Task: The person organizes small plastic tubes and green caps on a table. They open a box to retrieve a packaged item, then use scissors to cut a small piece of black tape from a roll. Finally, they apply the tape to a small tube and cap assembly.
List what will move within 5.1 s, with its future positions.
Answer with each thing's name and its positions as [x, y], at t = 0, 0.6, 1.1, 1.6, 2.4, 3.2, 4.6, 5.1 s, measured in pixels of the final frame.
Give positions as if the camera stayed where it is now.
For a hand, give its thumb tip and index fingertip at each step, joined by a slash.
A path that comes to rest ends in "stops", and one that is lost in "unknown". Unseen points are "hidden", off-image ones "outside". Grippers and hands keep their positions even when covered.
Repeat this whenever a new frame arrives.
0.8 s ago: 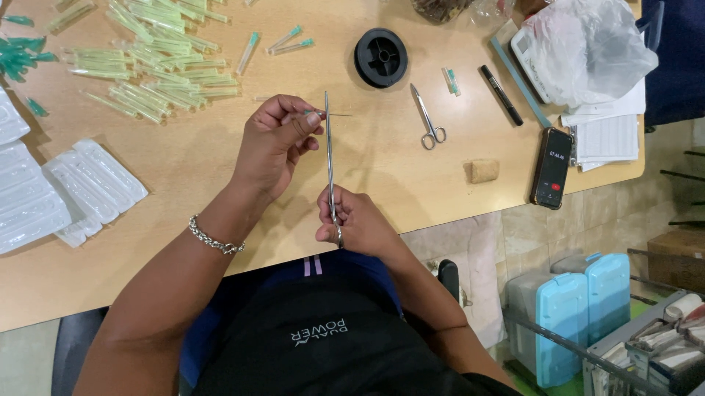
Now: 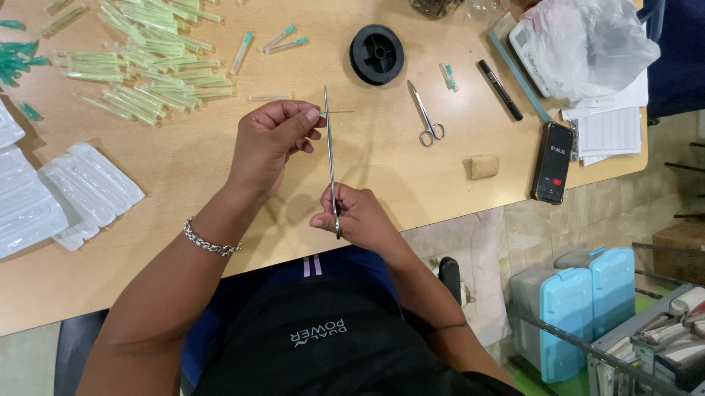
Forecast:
long steel forceps: [332, 165] [332, 166] [331, 165] [333, 167] [325, 163] [330, 166] [322, 177] [322, 177]
green plastic needle hub: [322, 112] [321, 114] [320, 115] [320, 128] [309, 119] [322, 119] [318, 121] hidden
left hand: [317, 113]/[315, 113] [317, 116]/[317, 123] [317, 118]/[317, 123] [317, 128]/[315, 133] [319, 120]/[315, 124] [323, 120]/[320, 122] [315, 116]/[317, 127] [199, 62]/[211, 71]
right hand: [311, 219]/[329, 215] [316, 222]/[330, 216] [314, 218]/[330, 216] [335, 245]/[336, 239] [298, 210]/[325, 213] [305, 219]/[328, 214] [327, 119]/[326, 114] [455, 29]/[455, 31]

